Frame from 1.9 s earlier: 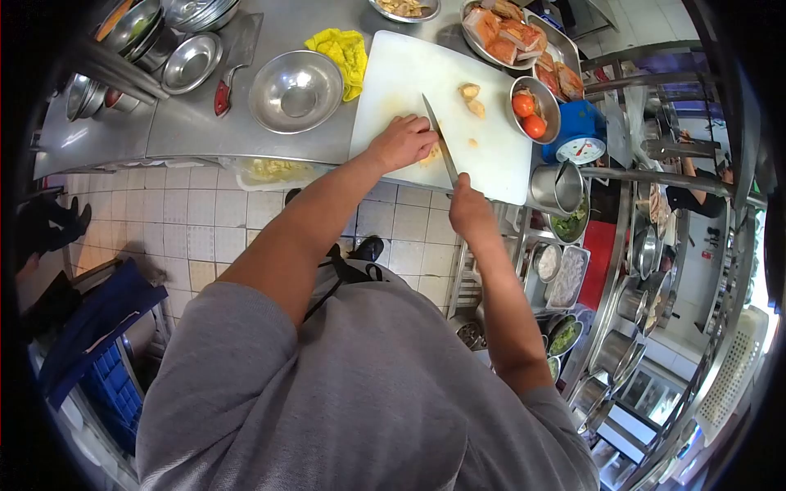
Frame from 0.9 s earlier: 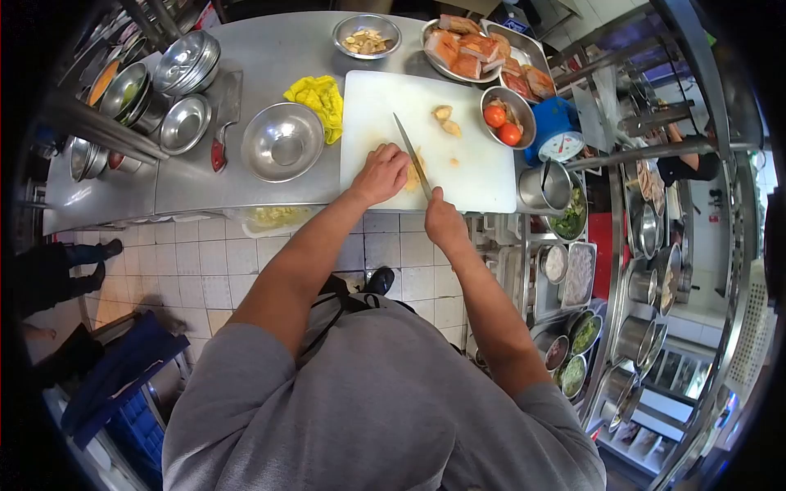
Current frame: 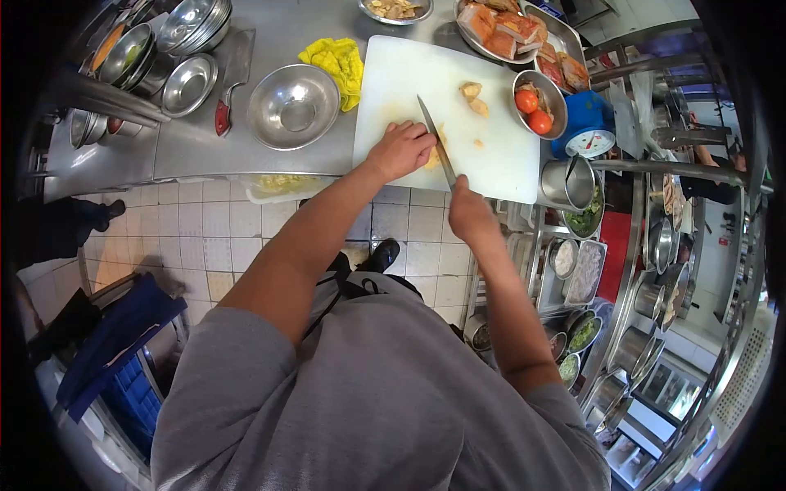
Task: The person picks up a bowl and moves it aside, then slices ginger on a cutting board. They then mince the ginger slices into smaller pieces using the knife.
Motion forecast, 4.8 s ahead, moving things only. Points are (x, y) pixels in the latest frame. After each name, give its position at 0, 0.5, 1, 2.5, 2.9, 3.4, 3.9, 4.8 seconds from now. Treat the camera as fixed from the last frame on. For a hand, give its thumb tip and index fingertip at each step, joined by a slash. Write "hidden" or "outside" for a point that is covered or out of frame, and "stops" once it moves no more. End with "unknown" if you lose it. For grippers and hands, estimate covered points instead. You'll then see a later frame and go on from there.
long knife with yellow handle: (443, 155) (445, 154) (434, 137) (433, 142) (438, 155) (431, 137) stops
right hand: (459, 193)/(460, 184) (459, 183)/(461, 177) (448, 174)/(453, 168) (441, 190)/(455, 181) (439, 193)/(454, 185) (434, 181)/(450, 174) stops

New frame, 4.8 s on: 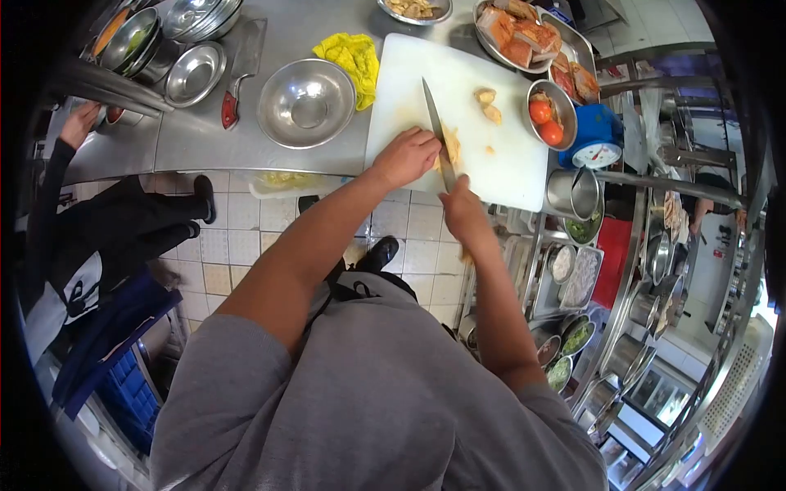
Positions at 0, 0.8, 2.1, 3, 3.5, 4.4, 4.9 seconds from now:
right hand: (441, 188)/(458, 184) (443, 191)/(457, 184) (433, 183)/(450, 178) (438, 191)/(454, 186) (435, 188)/(450, 182) (429, 187)/(443, 180) (423, 178)/(439, 173)

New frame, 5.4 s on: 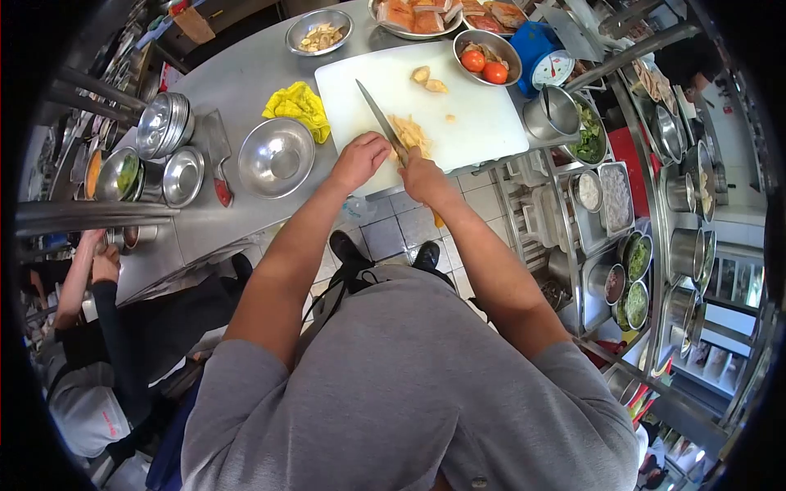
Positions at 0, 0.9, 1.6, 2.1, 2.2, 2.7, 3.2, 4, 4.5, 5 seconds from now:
long knife with yellow handle: (393, 137) (393, 138) (396, 145) (412, 163) (408, 161) (397, 142) (393, 152) (392, 153) (390, 155) (417, 133)
right hand: (400, 169)/(414, 160) (406, 172)/(414, 163) (410, 179)/(419, 171) (426, 193)/(438, 186) (421, 191)/(433, 183) (414, 173)/(424, 162) (422, 183)/(422, 176) (410, 186)/(419, 176) (406, 189)/(417, 178) (433, 171)/(448, 162)

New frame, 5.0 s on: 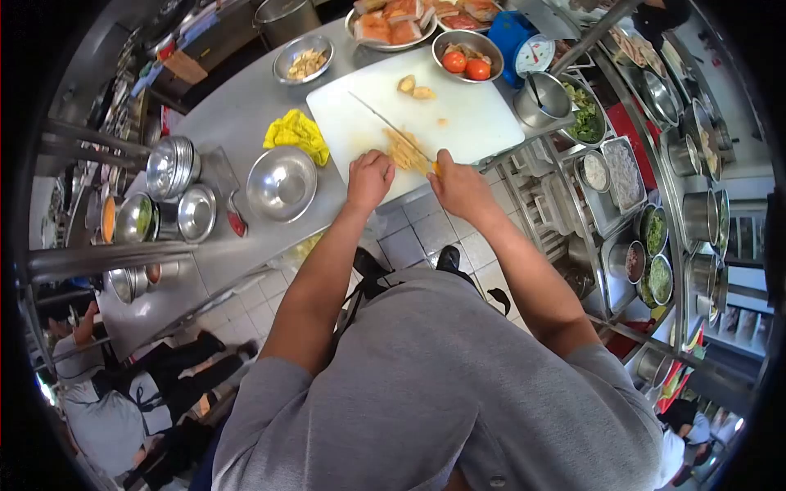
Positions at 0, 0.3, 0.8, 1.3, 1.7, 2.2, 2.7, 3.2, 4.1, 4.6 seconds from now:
long knife with yellow handle: (409, 142) (407, 173) (389, 177) (391, 181) (450, 251) (546, 288) (491, 194) (443, 182) (500, 176) (509, 195)
pile of sliced ginger strips: (404, 150) (412, 151) (420, 158) (430, 159) (422, 155) (428, 152) (422, 147) (408, 148) stops
left hand: (388, 163)/(386, 160) (389, 168)/(374, 166) (414, 148)/(398, 145) (405, 163)/(411, 163) (407, 165)/(420, 137) (425, 165)/(424, 145) (419, 162)/(395, 126) (414, 166)/(399, 120) (396, 123)/(395, 123) (389, 121)/(381, 110)
right hand: (430, 177)/(443, 165) (429, 198)/(442, 184) (414, 201)/(423, 186) (416, 204)/(420, 188) (483, 279)/(489, 262) (546, 310)/(555, 301) (507, 228)/(507, 213) (461, 220)/(463, 202) (515, 217)/(514, 202) (523, 233)/(523, 217)

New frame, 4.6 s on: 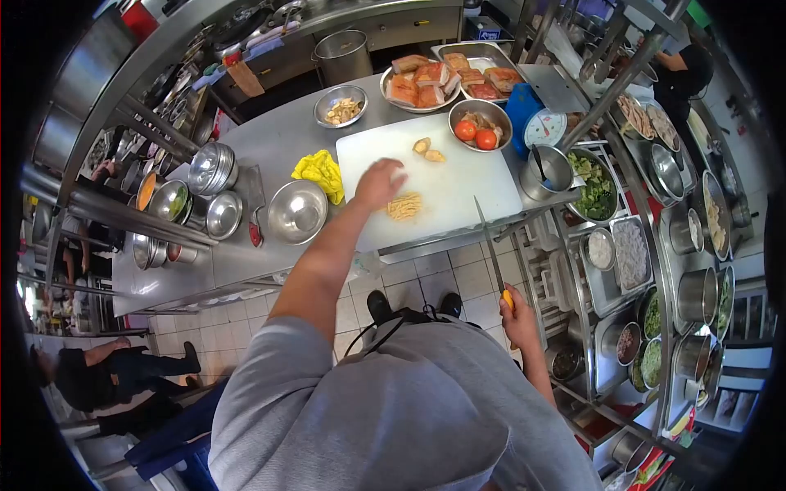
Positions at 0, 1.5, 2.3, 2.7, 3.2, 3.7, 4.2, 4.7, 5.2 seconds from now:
long knife with yellow handle: (495, 260) (464, 234) (469, 235) (469, 235) (468, 236) (462, 232) (456, 229) (469, 220) (473, 228)
left hand: (398, 177)/(394, 165) (403, 192)/(411, 186) (380, 200)/(372, 189) (372, 211)/(364, 206) (367, 212)/(362, 209) (381, 190)/(380, 188) (412, 214)/(405, 184) (418, 200)/(417, 193) (421, 206)/(419, 195)
right hand: (501, 298)/(505, 283) (472, 269)/(475, 252) (488, 270)/(487, 253) stops

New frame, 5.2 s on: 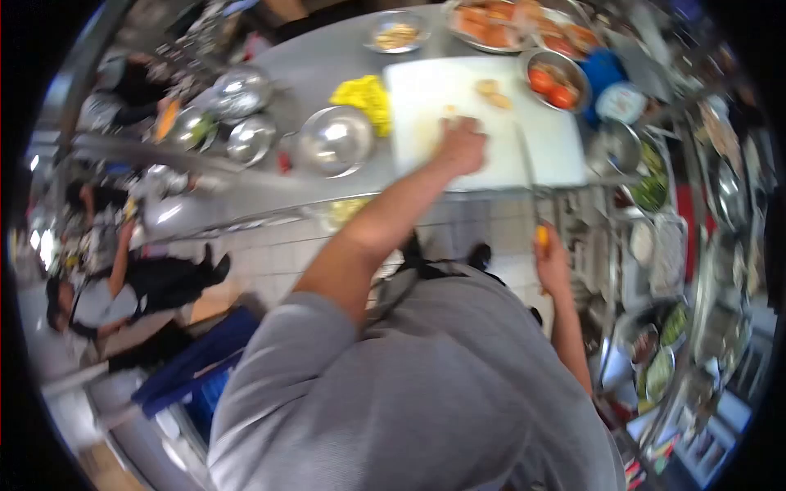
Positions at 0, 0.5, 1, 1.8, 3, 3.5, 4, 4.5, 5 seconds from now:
long knife with yellow handle: (532, 190) (537, 182) (536, 188) (541, 205) (500, 159) (496, 161) (495, 161) (496, 169) (504, 171)
left hand: (477, 153)/(477, 141) (464, 112)/(459, 110) (456, 135)/(455, 129) (468, 106)/(466, 104) (465, 119)/(466, 117) (466, 118)/(467, 117) (465, 118)/(465, 118) (465, 118)/(465, 117) (433, 81)/(430, 80)
right hand: (535, 235)/(543, 216) (541, 227)/(548, 211) (540, 231)/(548, 213) (541, 246)/(550, 228) (509, 189)/(520, 187) (502, 193)/(514, 189) (500, 195)/(512, 190) (496, 196)/(510, 195) (519, 210)/(534, 200)

